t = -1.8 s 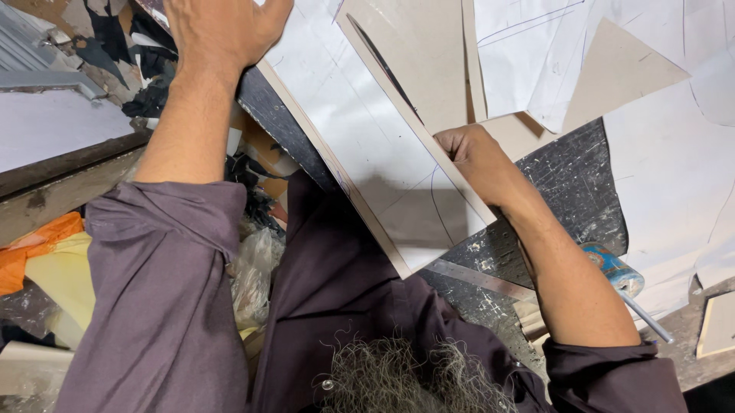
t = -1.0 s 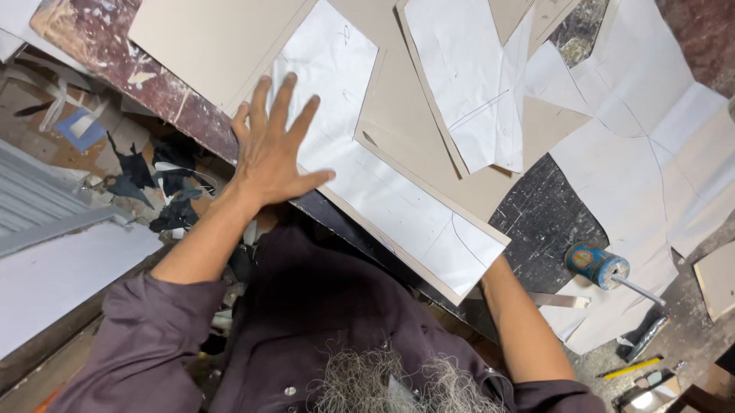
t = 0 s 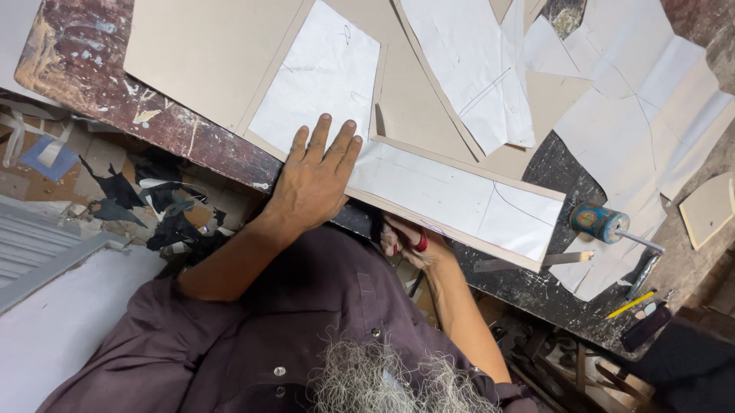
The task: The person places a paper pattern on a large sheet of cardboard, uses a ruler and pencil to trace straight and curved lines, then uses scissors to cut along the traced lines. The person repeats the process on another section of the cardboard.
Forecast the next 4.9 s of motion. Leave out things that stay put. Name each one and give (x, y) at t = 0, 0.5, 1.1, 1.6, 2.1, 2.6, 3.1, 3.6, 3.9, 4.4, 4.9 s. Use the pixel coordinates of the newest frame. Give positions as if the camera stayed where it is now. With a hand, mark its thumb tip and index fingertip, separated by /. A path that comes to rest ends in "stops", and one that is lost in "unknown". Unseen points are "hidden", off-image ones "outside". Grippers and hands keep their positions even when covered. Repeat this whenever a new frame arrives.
red-handled scissors: (396, 218) (378, 210) (383, 194) (381, 203) (378, 184) (377, 182) (376, 178) (379, 140) (384, 127) (411, 136) (454, 143)
L-shaped paper pattern on cardboard: (367, 166) (371, 164) (365, 150) (372, 162) (365, 174) (365, 174) (365, 174) (365, 173) (366, 178) (370, 175) (376, 175)
large beige cardboard sheet: (212, 52) (212, 52) (212, 52) (212, 52) (212, 52) (212, 52) (212, 52) (212, 52) (212, 52) outside outside
left hand: (342, 187)/(354, 139) (350, 189)/(358, 140) (361, 169)/(362, 128) (348, 193)/(363, 140) (344, 200)/(358, 150) (347, 204)/(358, 151) (348, 200)/(359, 149) (345, 207)/(359, 149) (343, 211)/(359, 154) (346, 211)/(349, 169) (346, 178)/(357, 136)
right hand: (385, 211)/(382, 218) (360, 207)/(362, 231) (384, 219)/(373, 242) (378, 217)/(372, 230) (369, 210)/(361, 208) (356, 204)/(354, 204) (356, 198)/(356, 201) (351, 199)/(356, 177) (370, 172)/(382, 157) (444, 154)/(443, 159) (483, 140)/(477, 178)

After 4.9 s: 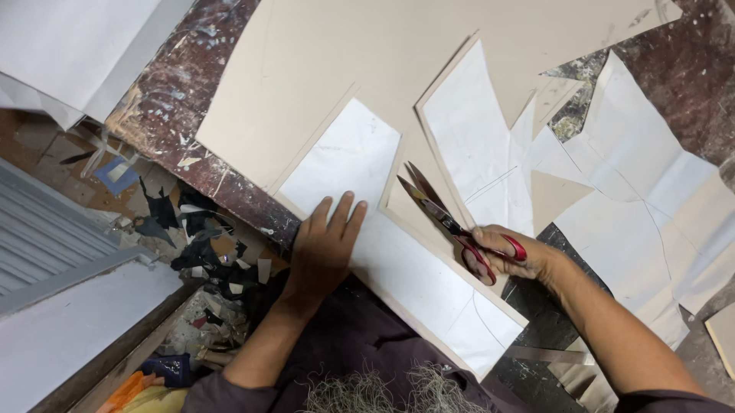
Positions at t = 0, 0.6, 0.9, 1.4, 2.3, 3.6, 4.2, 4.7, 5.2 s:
red-handled scissors: (450, 224) (403, 223) (407, 222) (399, 218) (373, 203) (445, 407) (274, 305) (281, 294) (285, 292)
L-shaped paper pattern on cardboard: (373, 241) (315, 275) (316, 276) (315, 278) (313, 286) (334, 279) (367, 294) stops
large beige cardboard sheet: (367, 52) (354, 83) (355, 94) (355, 94) (355, 94) (329, 118) (322, 152) (310, 162) (310, 162)
left hand: (346, 239)/(361, 204) (305, 281)/(310, 253) (306, 288)/(308, 255) (303, 288)/(309, 255) (305, 291)/(305, 259) (237, 229)/(286, 218) (266, 230)/(309, 241) stops
right hand: (476, 226)/(471, 260) (413, 240)/(423, 256) (417, 240)/(428, 255) (405, 239)/(430, 247) (375, 221)/(397, 233) outside (250, 315)/(248, 320) (258, 307)/(252, 309) (262, 307)/(256, 317)

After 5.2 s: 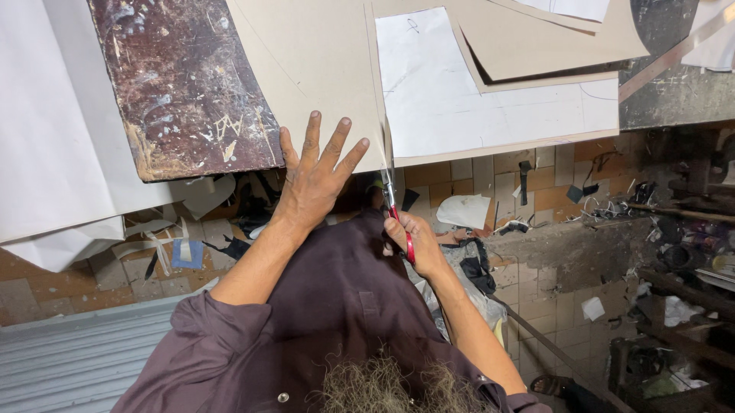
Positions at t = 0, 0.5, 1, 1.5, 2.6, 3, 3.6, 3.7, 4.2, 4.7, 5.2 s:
red-handled scissors: (390, 195) (391, 190) (388, 175) (388, 153) (565, 183) (616, 170) (678, 170) (641, 160) (617, 71) (627, 50) (627, 50)
L-shaped paper pattern on cardboard: (465, 117) (465, 117) (465, 117) (465, 117) (465, 117) (496, 158) outside (548, 35) outside outside outside
steel ruler: (673, 55) (673, 55) (673, 55) (673, 55) (673, 55) (673, 55) (673, 55) (673, 55) (673, 55) (662, 62) (660, 70)
left hand: (336, 160)/(376, 133) (333, 163)/(369, 131) (329, 176)/(364, 143) (328, 184)/(363, 149) (349, 182)/(347, 149) (446, 178)/(448, 154) (669, 29)/outside outside outside (453, 74)/(457, 20) (454, 37)/(433, 12)
right hand: (385, 218)/(386, 234) (382, 210)/(385, 233) (376, 187)/(381, 213) (372, 164)/(383, 194) (527, 165)/(523, 178) (575, 162)/(576, 168) (633, 188)/(625, 191) (617, 177)/(605, 182) (623, 72)/(635, 61) (624, 79)/(655, 105) (628, 83)/(656, 107)

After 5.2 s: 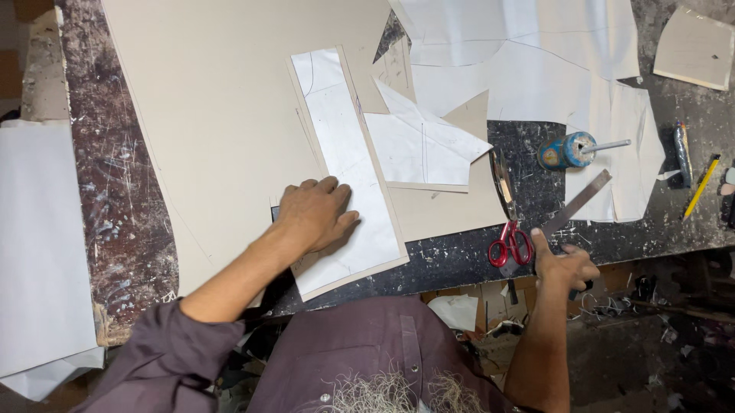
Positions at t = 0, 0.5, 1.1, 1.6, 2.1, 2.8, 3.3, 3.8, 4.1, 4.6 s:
steel ruler: (563, 216) (626, 235) (335, 143) (345, 137) (343, 134) (343, 134) (343, 137) (346, 132) (346, 129) (346, 135)
left hand: (352, 218)/(341, 194) (249, 180)/(251, 166) (330, 129)/(323, 81) (340, 126)/(330, 75) (340, 141)/(328, 73) (340, 144)/(326, 72) (340, 143)/(326, 71) (341, 132)/(326, 66) (349, 156)/(327, 67) (349, 161)/(330, 66)
right hand: (535, 228)/(567, 247) (576, 269)/(569, 268) (344, 204)/(357, 178) (351, 210)/(364, 189) (352, 206)/(364, 191) (353, 208)/(364, 194) (353, 207)/(363, 193) (355, 201)/(363, 190) (355, 191)/(365, 180) (485, 190)/(491, 181)

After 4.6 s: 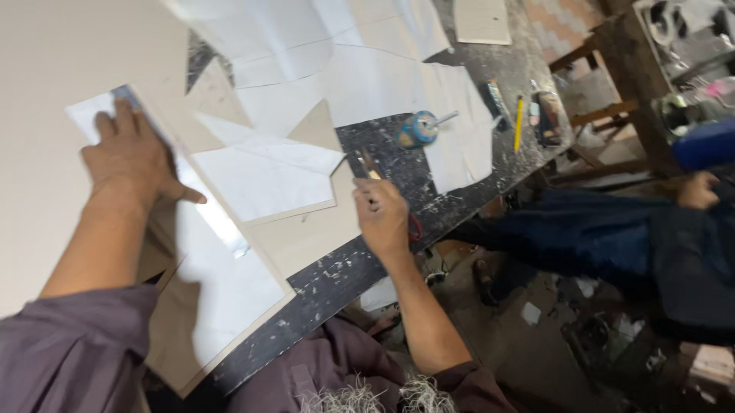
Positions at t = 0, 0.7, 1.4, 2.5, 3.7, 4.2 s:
steel ruler: (189, 181) (172, 199) (177, 177) (187, 176) stops
yellow and grey utility knife: (500, 103) (506, 96) (388, 165) (199, 135) (276, 248) (272, 249)
left hand: (206, 208)/(133, 108) (192, 209)/(137, 129) (192, 212)/(122, 110) (206, 212)/(134, 114) stops
right hand: (355, 192)/(356, 181) (502, 97)/(518, 78) (410, 163)/(393, 166) (173, 129)/(168, 117) (260, 245)/(254, 228) (256, 243)/(250, 227)

